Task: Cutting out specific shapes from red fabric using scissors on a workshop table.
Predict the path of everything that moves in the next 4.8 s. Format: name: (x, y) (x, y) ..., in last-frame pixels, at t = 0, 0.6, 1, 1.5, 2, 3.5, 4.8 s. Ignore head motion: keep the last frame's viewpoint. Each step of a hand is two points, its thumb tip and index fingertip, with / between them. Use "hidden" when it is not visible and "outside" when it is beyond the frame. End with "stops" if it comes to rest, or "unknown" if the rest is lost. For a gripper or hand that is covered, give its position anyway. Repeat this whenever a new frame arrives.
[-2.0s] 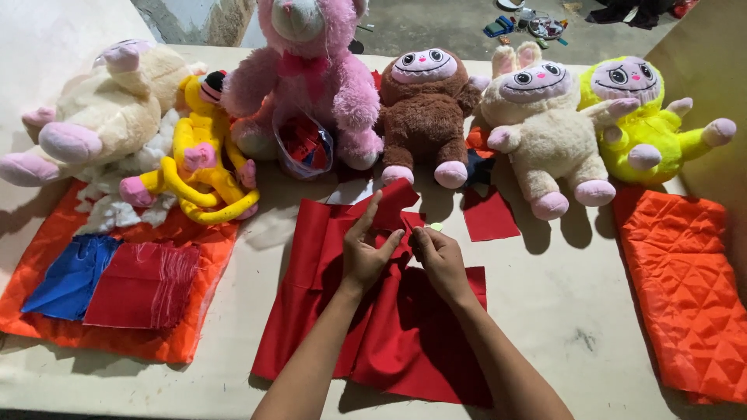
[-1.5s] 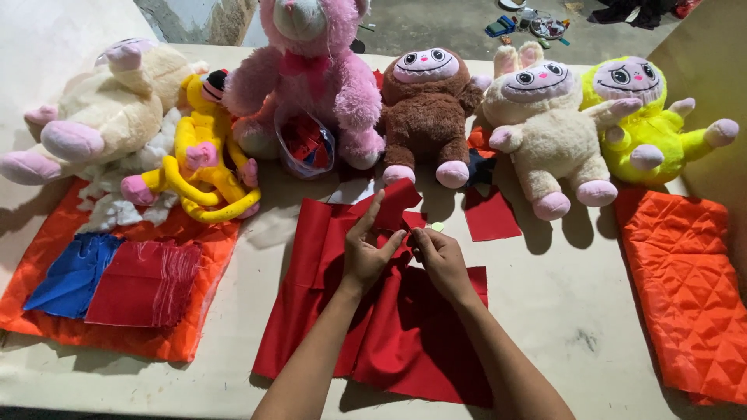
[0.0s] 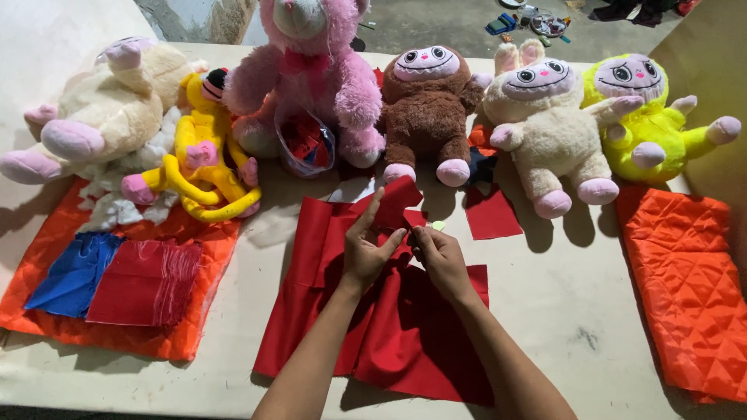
black thread snips: (411, 228) (411, 227) (420, 227) (427, 227) (433, 223) (437, 221) (510, 200)
small red fabric cutout: (399, 203) (399, 203) (398, 203) (407, 210) (393, 224) (405, 247) (485, 215)
left hand: (405, 232)/(379, 189) (404, 232)/(377, 189) (404, 232)/(377, 188) (415, 241)/(393, 193) (352, 209)/(361, 191) (392, 216)/(393, 220) (389, 213)/(394, 223)
right hand: (417, 224)/(411, 249) (416, 227)/(405, 246) (426, 222)/(418, 247) (414, 231)/(414, 227) (417, 239)/(417, 235) (417, 228)/(420, 227) (508, 202)/(510, 194)

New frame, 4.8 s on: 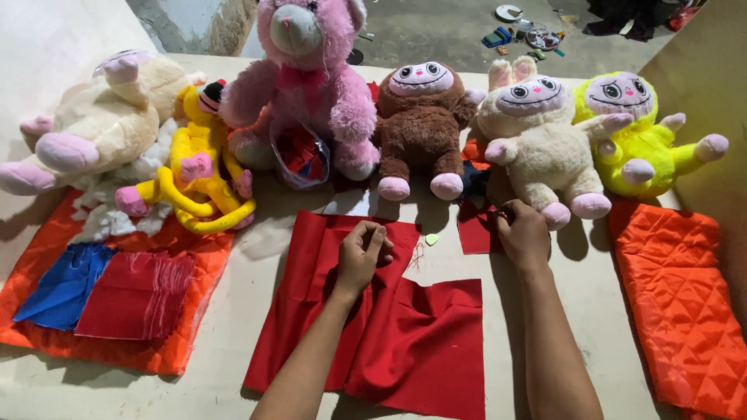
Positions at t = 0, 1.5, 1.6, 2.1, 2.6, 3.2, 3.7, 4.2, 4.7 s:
black thread snips: (502, 213) (500, 214) (494, 217) (489, 220) (498, 225) (500, 219) (464, 227) (448, 230) (442, 232)
small red fabric cutout: (477, 228) (476, 226) (475, 227) (473, 228) (478, 224) (481, 221) (428, 230) (406, 259) (409, 269)
small red fabric cutout: (475, 236) (475, 236) (475, 236) (475, 236) (471, 239) (478, 235) (427, 253) (403, 281) (409, 288)
left hand: (382, 226)/(387, 236) (386, 231)/(387, 236) (387, 232)/(388, 235) (390, 236)/(390, 237) (393, 238)/(392, 240) (390, 236)/(389, 237) (397, 238)/(403, 223) (396, 242)/(399, 238) (396, 252)/(409, 236)
right hand: (500, 215)/(502, 207) (500, 215)/(505, 208) (497, 219)/(507, 209) (489, 231)/(500, 214) (493, 228)/(510, 226) (500, 230)/(508, 223) (453, 225)/(455, 227) (422, 243)/(422, 231) (422, 241)/(422, 246)

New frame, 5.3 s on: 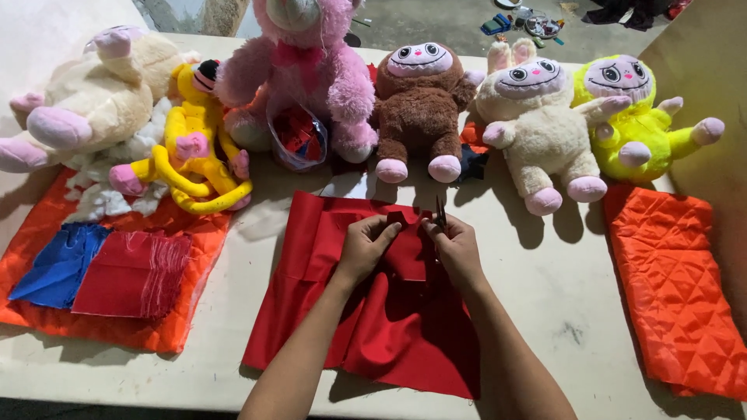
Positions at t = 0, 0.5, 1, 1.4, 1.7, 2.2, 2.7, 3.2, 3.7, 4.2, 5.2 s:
black thread snips: (441, 216) (448, 215) (441, 219) (439, 217) (495, 197) (493, 197) (481, 189) (481, 174) (479, 202) (462, 216) (411, 213)
small red fabric cutout: (409, 245) (411, 246) (407, 241) (409, 237) (469, 212) (474, 211) (467, 210) (470, 211) (469, 209) (487, 207) (487, 207)
small red fabric cutout: (410, 250) (413, 250) (407, 245) (408, 241) (468, 216) (473, 216) (465, 215) hidden hidden hidden hidden
left hand: (401, 225)/(404, 223) (401, 226)/(410, 222) (395, 221)/(403, 221) (394, 218)/(398, 215) (385, 212)/(393, 212) (389, 212)/(395, 213) (391, 214)/(396, 214) (390, 215)/(395, 215) (393, 222)/(399, 221) (393, 223)/(395, 218) (391, 259)/(356, 204)
right hand: (426, 221)/(424, 227) (428, 219)/(428, 226) (424, 220)/(423, 232) (429, 212)/(425, 222) (491, 198)/(491, 193) (496, 196)/(495, 190) (472, 185)/(478, 181) (475, 179)/(474, 174) (468, 210)/(492, 196) (460, 220)/(457, 202) (396, 229)/(383, 215)

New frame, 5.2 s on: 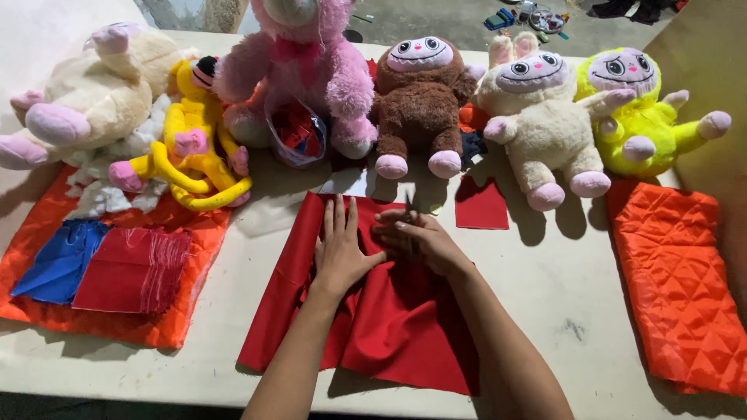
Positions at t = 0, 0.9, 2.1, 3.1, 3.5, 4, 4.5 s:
black thread snips: (410, 208) (480, 196) (458, 204) (437, 225) (431, 215) (458, 204) (457, 202)
left hand: (389, 255)/(354, 200) (388, 249)/(332, 200) (400, 241)/(379, 199) (414, 228)/(408, 184) (407, 230)/(406, 190) (420, 226)/(413, 194) (421, 223)/(425, 189)
right hand: (394, 224)/(382, 210) (463, 198)/(456, 189) (456, 206)/(447, 200) (434, 232)/(429, 221) (427, 210)/(425, 203) (452, 201)/(450, 196) (452, 202)/(452, 196)

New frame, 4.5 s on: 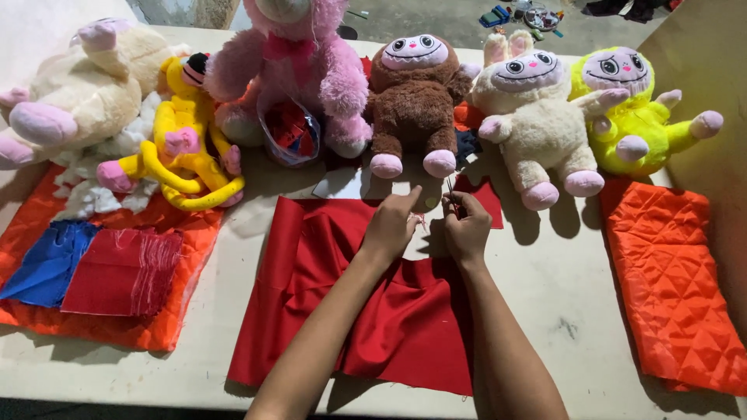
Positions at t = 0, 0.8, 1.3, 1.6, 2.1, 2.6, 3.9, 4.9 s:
black thread snips: (452, 201) (453, 199) (453, 198) (453, 199) (452, 201) (453, 201) (452, 224) (487, 237)
left hand: (415, 222)/(419, 187) (420, 222)/(431, 208) (409, 222)/(421, 220) (431, 224)/(428, 228) (360, 161)/(375, 164) (292, 123)/(303, 121) (353, 253)/(328, 198) (378, 344)/(352, 253)
right hand: (446, 200)/(446, 195) (447, 200)/(448, 196) (447, 199)/(448, 195) (447, 200)/(448, 196) (447, 201)/(448, 196) (446, 201)/(448, 197) (453, 245)/(453, 235) (472, 261)/(472, 255)

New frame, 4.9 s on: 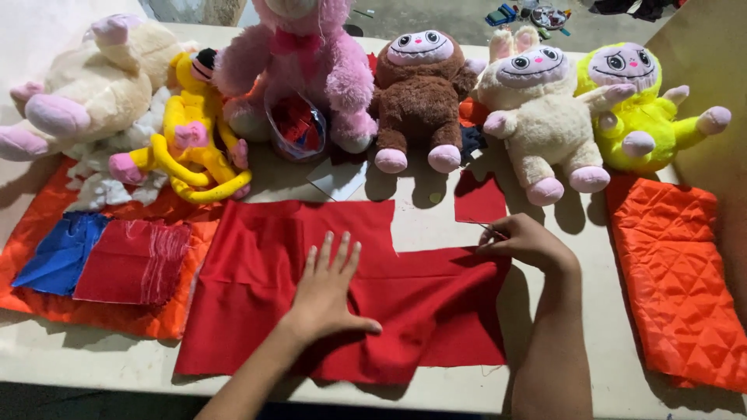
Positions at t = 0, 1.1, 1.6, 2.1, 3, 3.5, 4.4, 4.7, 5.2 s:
large red fabric sheet: (348, 294) (351, 296) (346, 298) (360, 296) stops
black thread snips: (493, 231) (437, 223) (454, 201) (460, 221) (446, 202) (435, 219) (425, 229) stops
white paper template: (337, 180) (354, 190) (420, 200) (422, 206) (390, 235) stops
left hand: (383, 335)/(357, 246) (345, 191)/(336, 184) (409, 297)/(382, 248) (434, 300)/(406, 237) (403, 249)/(395, 221) (406, 249)/(402, 227) stops
right hand: (477, 254)/(477, 249) (430, 235)/(428, 222) (437, 210)/(441, 203) (438, 213)/(445, 210) (443, 208)/(447, 194) (432, 230)/(444, 219) (427, 195)/(434, 196) stops

